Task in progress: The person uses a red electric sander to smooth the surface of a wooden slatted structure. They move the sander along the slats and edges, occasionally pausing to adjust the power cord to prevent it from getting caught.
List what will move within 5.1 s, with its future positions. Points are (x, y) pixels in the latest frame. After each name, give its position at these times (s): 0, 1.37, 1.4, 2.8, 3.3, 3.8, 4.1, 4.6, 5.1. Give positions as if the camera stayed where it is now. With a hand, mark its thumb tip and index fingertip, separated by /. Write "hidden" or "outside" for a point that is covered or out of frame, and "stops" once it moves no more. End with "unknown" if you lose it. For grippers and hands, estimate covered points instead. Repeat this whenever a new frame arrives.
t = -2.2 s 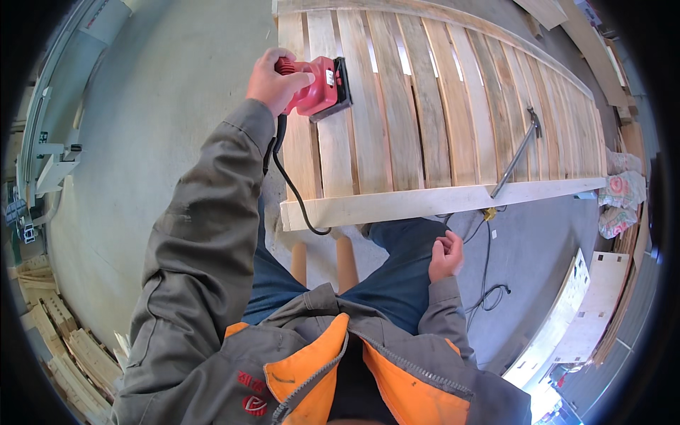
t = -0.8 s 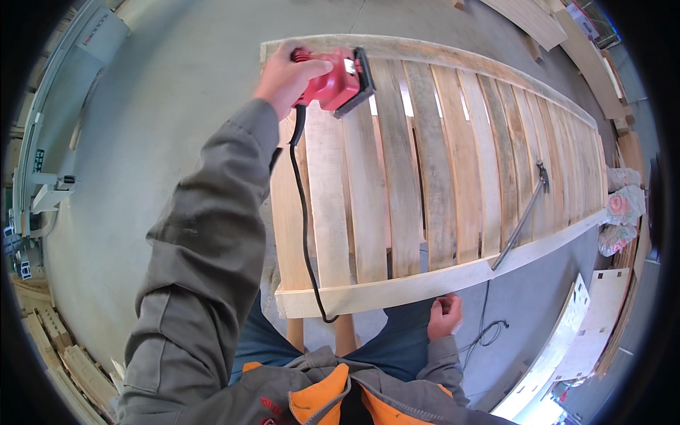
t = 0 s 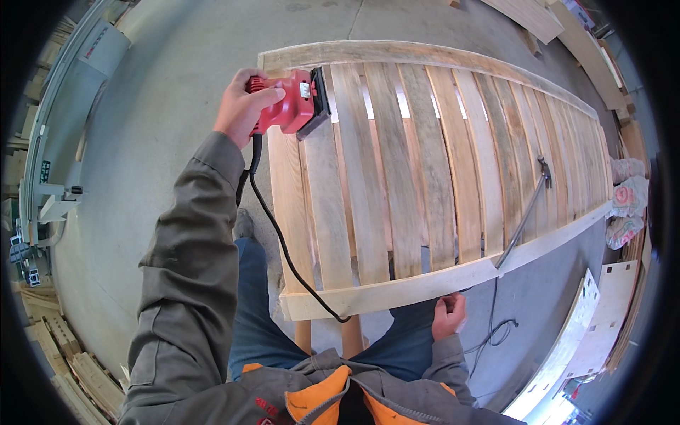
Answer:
red electric sander: (291, 102) (288, 83) (289, 88) (307, 242) (306, 268) (301, 199) (294, 151) (289, 101) (289, 98)
left hand: (279, 91)/(269, 77) (277, 69)/(268, 60) (277, 73)/(268, 63) (295, 249)/(278, 224) (297, 277)/(279, 251) (286, 200)/(271, 178) (279, 145)/(267, 127) (276, 87)/(266, 75) (278, 82)/(269, 72)

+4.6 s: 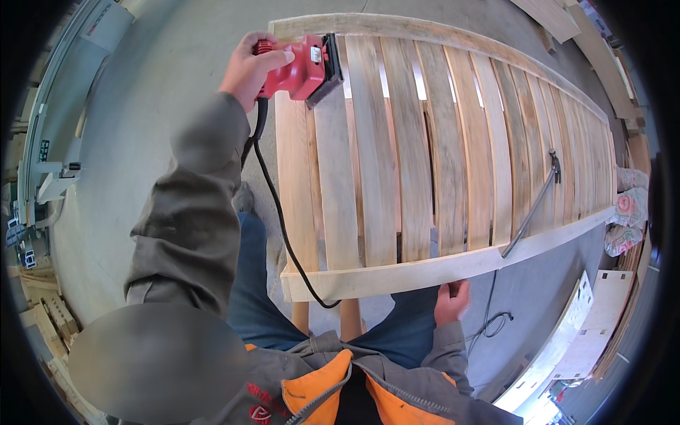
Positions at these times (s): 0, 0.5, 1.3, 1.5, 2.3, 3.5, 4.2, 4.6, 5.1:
red electric sander: (302, 68) (301, 66) (306, 155) (306, 178) (304, 236) (304, 89) (306, 139) (308, 190) (311, 235)
left hand: (289, 52)/(278, 41) (290, 47)/(281, 38) (287, 152)/(276, 132) (289, 179)/(275, 156) (288, 241)/(275, 214) (286, 76)/(276, 62) (291, 133)/(279, 112) (293, 190)/(281, 167) (297, 241)/(283, 212)

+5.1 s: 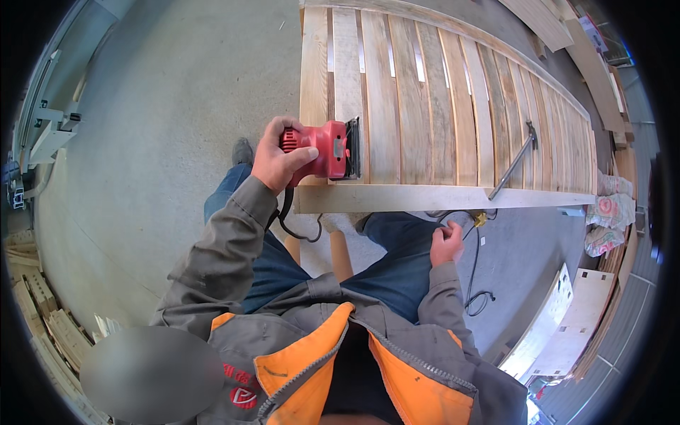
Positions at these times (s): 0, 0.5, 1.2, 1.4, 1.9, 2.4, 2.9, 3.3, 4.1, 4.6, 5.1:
red electric sander: (324, 150) (324, 138) (326, 60) (325, 45) (324, 24) (325, 11) (327, 39) (327, 78) (324, 150) (325, 141) (315, 99)
left hand: (313, 152)/(300, 131) (313, 138)/(301, 119) (315, 51)/(305, 39) (316, 34)/(306, 24) (317, 9)/(309, 2) outside (320, 27)/(311, 17) (317, 71)/(308, 57) (314, 149)/(303, 129) (313, 138)/(301, 116) (297, 96)/(282, 75)

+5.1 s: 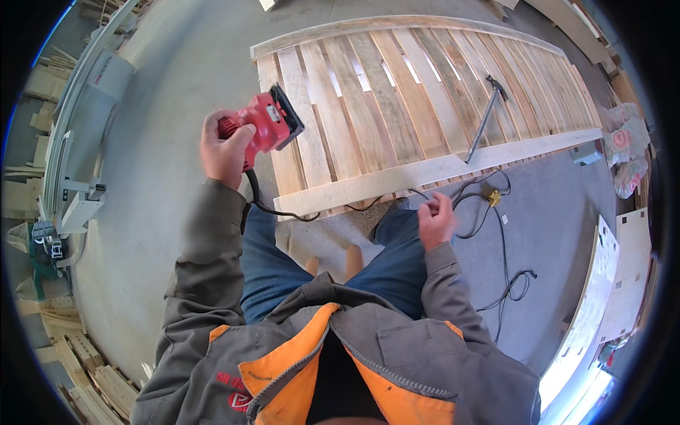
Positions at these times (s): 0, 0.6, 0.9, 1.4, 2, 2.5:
red electric sander: (262, 125) (292, 138) (279, 144) (297, 131) (303, 137) (304, 143)
left hand: (247, 127)/(235, 117) (295, 143)/(278, 130) (277, 148)/(261, 138) (303, 139)/(287, 118) (287, 134)/(291, 108) (216, 181)/(221, 167)
right hand: (422, 205)/(430, 194) (280, 175)/(299, 141) (257, 181)/(277, 145) (283, 142)/(297, 131) (291, 128)/(325, 110) (308, 142)/(313, 105)

